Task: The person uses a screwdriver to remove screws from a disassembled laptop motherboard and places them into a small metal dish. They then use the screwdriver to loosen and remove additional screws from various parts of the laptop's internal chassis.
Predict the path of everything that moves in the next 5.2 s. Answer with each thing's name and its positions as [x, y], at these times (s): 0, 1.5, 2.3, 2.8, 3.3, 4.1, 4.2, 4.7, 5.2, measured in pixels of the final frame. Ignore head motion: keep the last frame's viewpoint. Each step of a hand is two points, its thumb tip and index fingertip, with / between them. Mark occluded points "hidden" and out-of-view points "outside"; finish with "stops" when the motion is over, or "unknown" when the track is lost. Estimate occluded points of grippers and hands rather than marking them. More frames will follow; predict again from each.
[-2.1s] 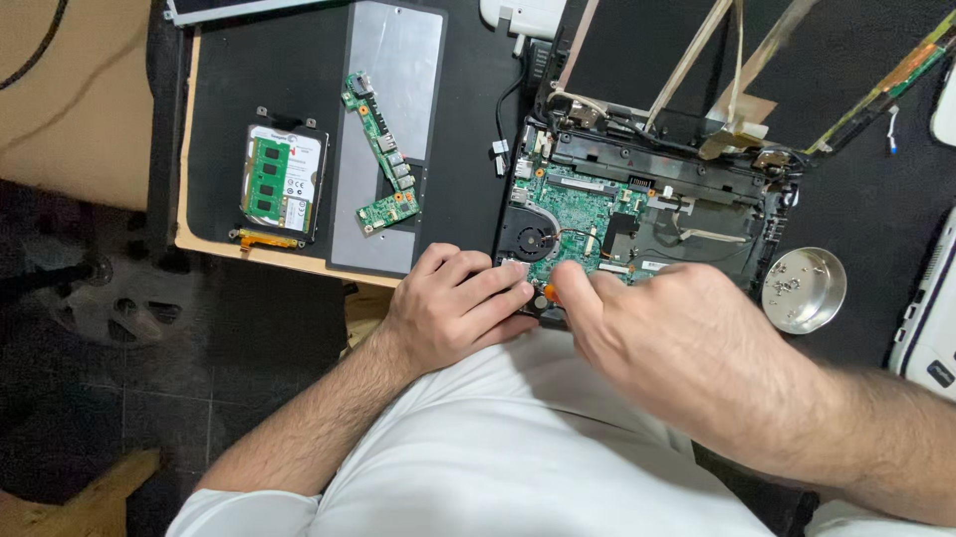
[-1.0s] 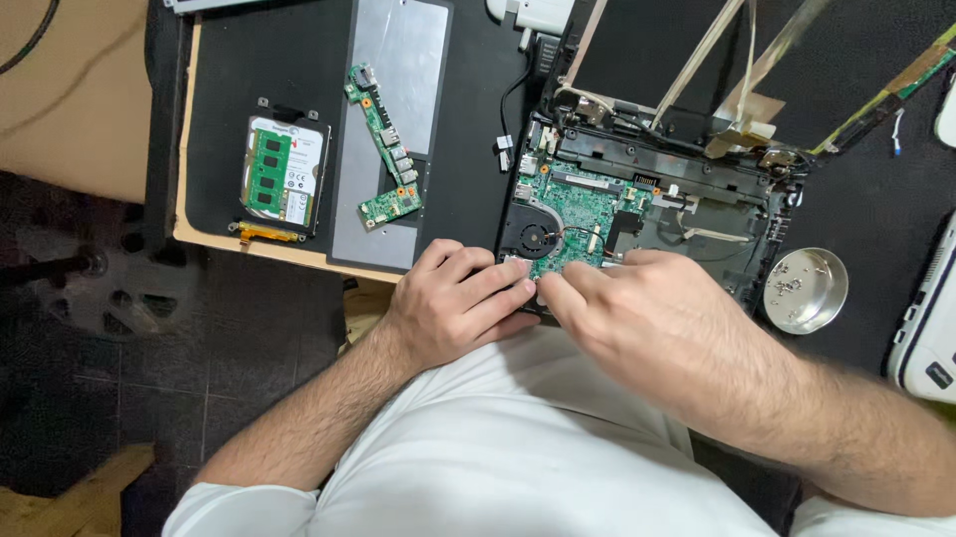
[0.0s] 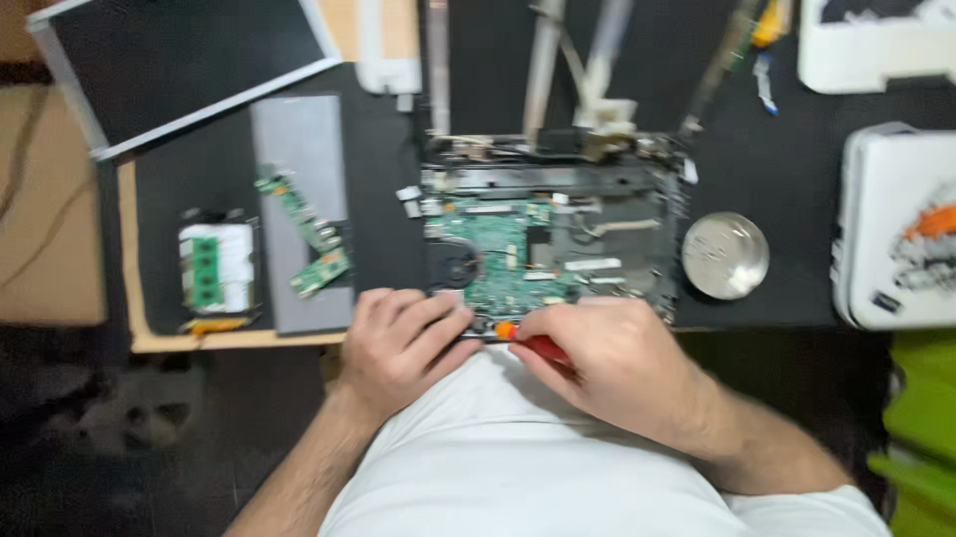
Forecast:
red and orange screwdriver: [535, 343] [844, 272] [844, 267] [824, 263] [839, 272] [855, 276] [856, 278] [853, 273] [827, 272]
left hand: [483, 342]/[468, 314] [531, 341]/[489, 312] [531, 337]/[489, 311] [697, 287]/[669, 292] [735, 262]/[730, 262] [752, 260]/[763, 254] [747, 257]/[758, 252] [704, 240]/[723, 230] [681, 280]/[698, 263]
right hand: [513, 352]/[524, 338] [860, 264]/[863, 262] [870, 254]/[868, 261] [839, 247]/[849, 253] [861, 265]/[860, 260] [881, 270]/[867, 268] [882, 273]/[868, 270] [877, 263]/[863, 264] [836, 257]/[832, 264]

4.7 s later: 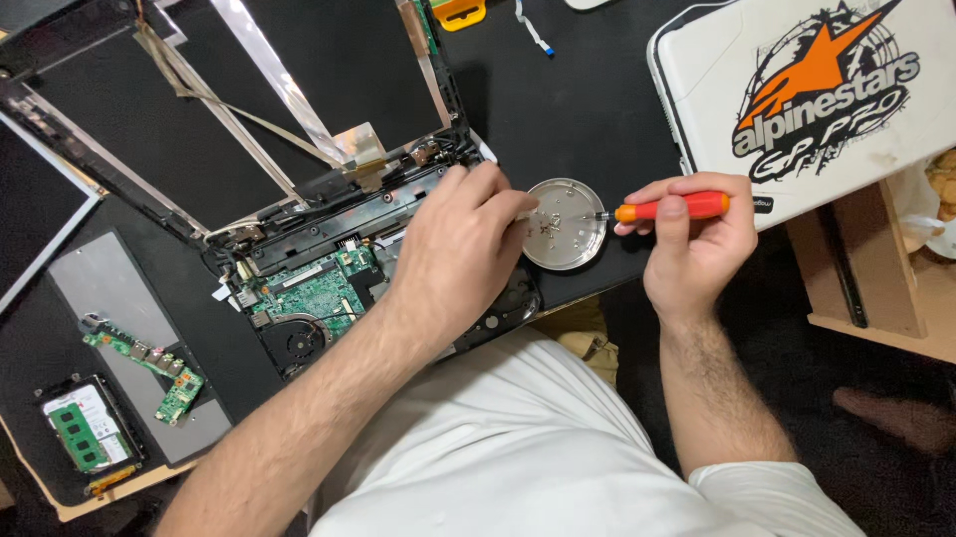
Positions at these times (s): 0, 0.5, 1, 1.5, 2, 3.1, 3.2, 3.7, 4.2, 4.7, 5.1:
red and orange screwdriver: [665, 209] [641, 216] [652, 220] [664, 219] [663, 214] [660, 216] [660, 217] [654, 218] [648, 221] [647, 219] [657, 219]
left hand: [519, 224]/[528, 209] [511, 274]/[513, 256] [530, 268]/[523, 252] [557, 243]/[557, 234] [553, 243]/[549, 233] [561, 240]/[554, 235] [559, 240]/[555, 235] [557, 238]/[553, 234] [555, 240]/[550, 235] [558, 240]/[555, 230] [535, 205]/[536, 206]
right hand: [673, 195]/[679, 191] [636, 200]/[648, 203] [662, 204]/[663, 203] [692, 203]/[685, 200] [688, 199]/[683, 195] [678, 203]/[678, 200] [676, 206]/[677, 201] [665, 206]/[670, 202] [649, 221]/[665, 202] [652, 224]/[665, 202] [668, 222]/[675, 202]

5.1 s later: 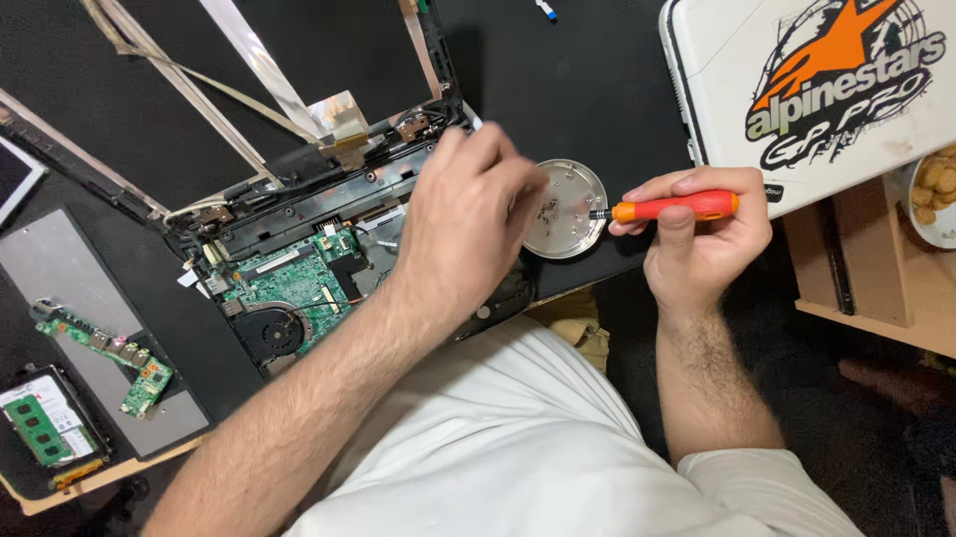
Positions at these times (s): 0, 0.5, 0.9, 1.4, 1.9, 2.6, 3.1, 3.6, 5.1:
red and orange screwdriver: [666, 209] [658, 200] [642, 204] [638, 204] [653, 206] [649, 204] [657, 211] [664, 210] [678, 210]
left hand: [534, 187]/[535, 189] [507, 149]/[501, 157] [518, 216]/[501, 214] [521, 216]/[505, 214] [564, 207]/[540, 213] [500, 125]/[504, 147] [570, 215]/[559, 208] [539, 197]/[553, 190] [532, 253]/[522, 223]
right hand: [680, 213]/[686, 190] [663, 193]/[677, 179] [643, 192]/[656, 185] [635, 190]/[652, 187] [659, 200]/[672, 188] [646, 187]/[662, 184] [664, 199]/[675, 193] [672, 199]/[682, 190] [696, 199]/[701, 192]

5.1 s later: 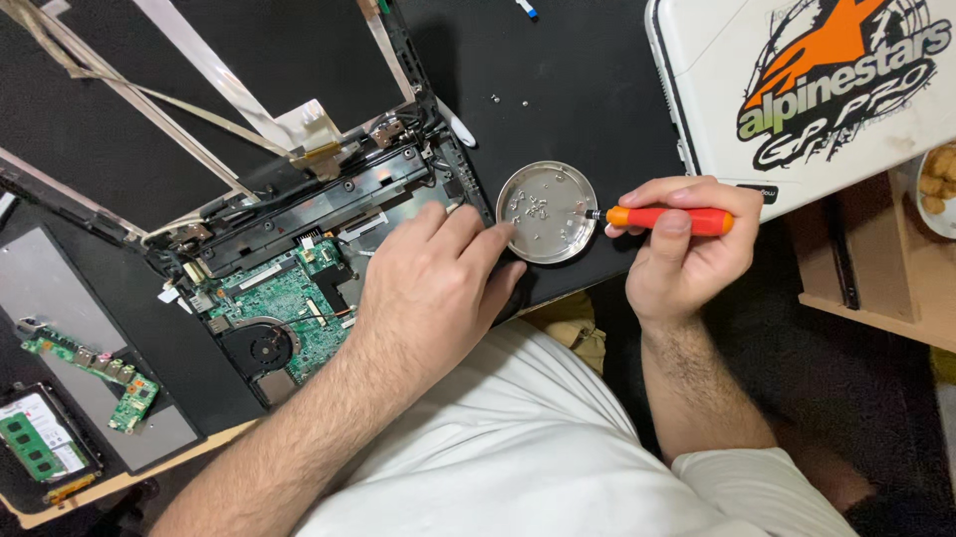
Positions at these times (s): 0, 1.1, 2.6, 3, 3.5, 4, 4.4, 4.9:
red and orange screwdriver: [662, 219] [618, 207] [647, 239] stops
left hand: [516, 263]/[503, 232] [520, 275]/[514, 254] [536, 288]/[524, 267] [536, 289]/[518, 260] [545, 286]/[516, 239] [551, 290]/[525, 231] [538, 293]/[513, 252] [541, 297]/[522, 257]
right hand: [679, 210]/[686, 199] [618, 205]/[633, 196] [657, 234]/[669, 216] [653, 235]/[665, 217] stops

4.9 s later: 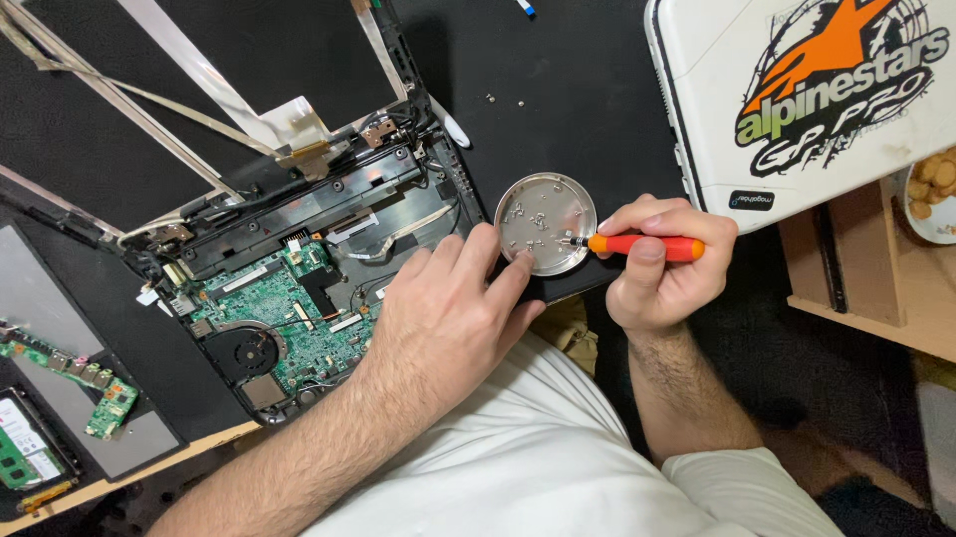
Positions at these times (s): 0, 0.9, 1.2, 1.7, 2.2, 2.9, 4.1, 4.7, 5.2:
red and orange screwdriver: [638, 246] [636, 247] [627, 245] [627, 242] [657, 245] [665, 234] [628, 232] stops
left hand: [535, 302]/[517, 262] [544, 309]/[516, 245] [550, 314]/[527, 256] [543, 293]/[518, 268] [514, 218]/[517, 231] [500, 235]/[464, 252] [528, 256]/[514, 234] [523, 230]/[510, 232] [528, 228]/[516, 235]
right hand: [646, 244]/[657, 225] [644, 245]/[654, 226] [630, 239]/[642, 225] [632, 236]/[641, 222] [679, 250]/[684, 227] [688, 228]/[693, 212] [645, 229]/[657, 211] [654, 241]/[663, 215] [653, 242]/[663, 216]

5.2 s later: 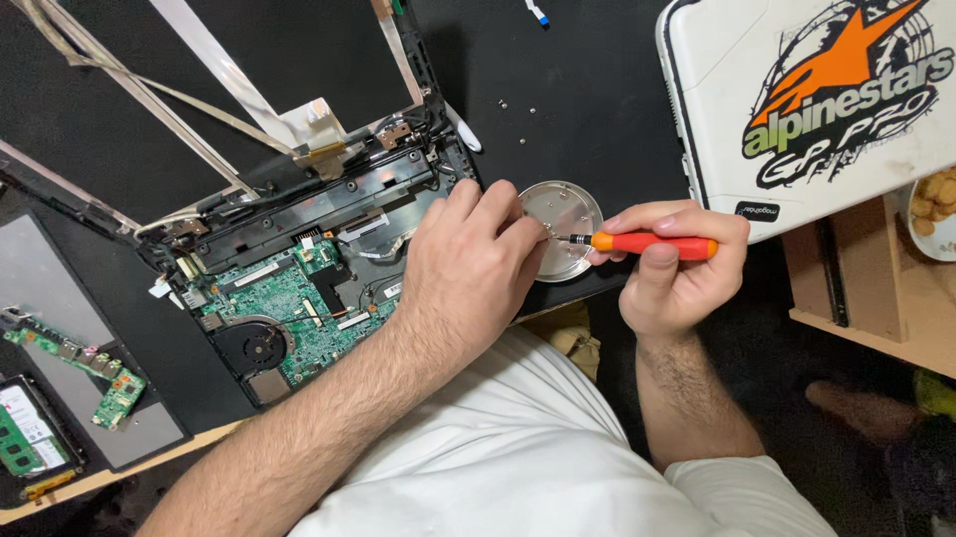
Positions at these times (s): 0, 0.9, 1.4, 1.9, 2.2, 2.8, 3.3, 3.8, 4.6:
red and orange screwdriver: [644, 243] [645, 243] [653, 255] [364, 369] [369, 373] [361, 379] [314, 392] stops
left hand: [538, 233]/[526, 240] [542, 241]/[524, 241] [353, 443]/[340, 438] [285, 412]/[283, 412] [302, 408]/[300, 400] [298, 402]/[304, 396] [313, 408]/[306, 396] [321, 410]/[312, 393] [324, 418]/[312, 398]
right hand: [664, 250]/[673, 225] [664, 248]/[673, 224] [696, 266]/[650, 237] [351, 370]/[363, 350] [354, 370]/[369, 356] [344, 381]/[351, 370] [351, 408]/[345, 405] [322, 405]/[374, 390] [337, 388]/[350, 383]

